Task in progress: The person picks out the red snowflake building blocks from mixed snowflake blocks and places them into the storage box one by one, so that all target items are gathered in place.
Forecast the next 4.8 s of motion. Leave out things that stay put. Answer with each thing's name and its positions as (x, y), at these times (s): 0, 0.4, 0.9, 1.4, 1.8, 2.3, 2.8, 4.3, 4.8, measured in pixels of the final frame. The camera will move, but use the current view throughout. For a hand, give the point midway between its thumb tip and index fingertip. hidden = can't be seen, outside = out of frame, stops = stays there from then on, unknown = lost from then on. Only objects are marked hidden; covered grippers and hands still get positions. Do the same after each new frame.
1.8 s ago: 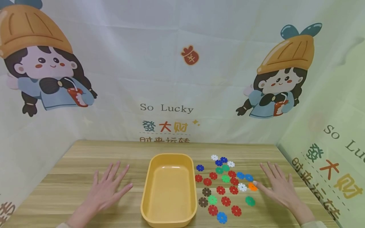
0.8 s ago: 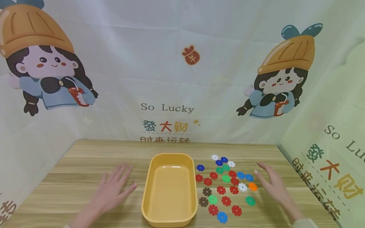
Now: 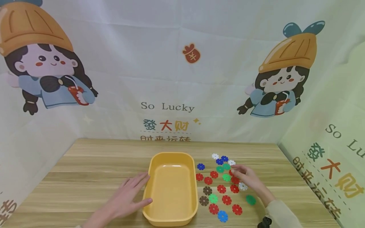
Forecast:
red snowflake block: (214, 174) (214, 174) (214, 174) (214, 174) (214, 173) (214, 174) (215, 173) (184, 141) (167, 149)
left hand: (149, 181) (148, 187) (146, 191) stops
right hand: (224, 164) (216, 164) (210, 168) (207, 170) (207, 170) (208, 171) (209, 169) (181, 139) (165, 146)

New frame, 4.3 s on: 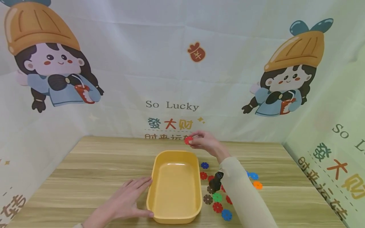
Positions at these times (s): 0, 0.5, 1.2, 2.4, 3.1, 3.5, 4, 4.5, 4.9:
red snowflake block: (188, 140) (172, 148) (167, 164) (167, 168) stops
right hand: (185, 138) (169, 144) (165, 160) (168, 154) (185, 141) (194, 145) (201, 156) (200, 166) (197, 168)

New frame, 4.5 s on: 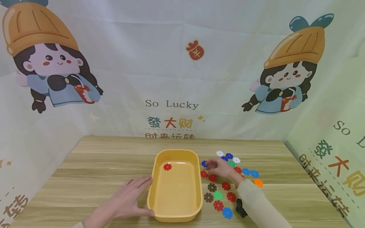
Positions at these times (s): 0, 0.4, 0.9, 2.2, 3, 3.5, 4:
red snowflake block: (204, 174) (204, 174) (204, 173) (207, 171) (209, 155) (205, 148) (193, 144)
right hand: (200, 165) (198, 167) (197, 168) (200, 166) (203, 152) (200, 144) (188, 141)

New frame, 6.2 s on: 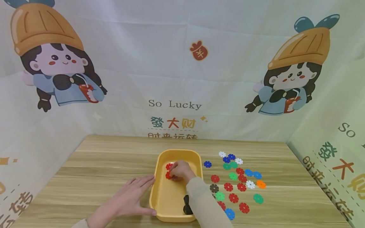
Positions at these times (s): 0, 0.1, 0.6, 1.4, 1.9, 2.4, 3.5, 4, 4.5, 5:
right hand: (167, 170) (167, 169) (167, 169) (178, 149) (184, 149) (192, 151) (209, 171) stops

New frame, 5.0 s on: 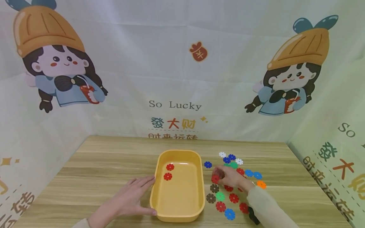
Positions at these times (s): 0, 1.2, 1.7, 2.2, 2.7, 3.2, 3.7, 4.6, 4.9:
red snowflake block: (215, 179) (216, 164) (210, 151) (196, 149) (181, 149) (169, 156) (168, 167) (168, 184) (167, 185)
right hand: (209, 174) (210, 160) (205, 148) (192, 145) (177, 146) (167, 152) (166, 162) (166, 177) (165, 177)

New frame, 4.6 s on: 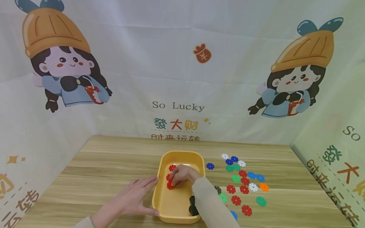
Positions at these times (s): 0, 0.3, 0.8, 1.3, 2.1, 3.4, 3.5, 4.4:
right hand: (169, 178) (168, 178) (169, 175) (175, 160) (189, 156) (218, 175) (220, 176) (222, 183)

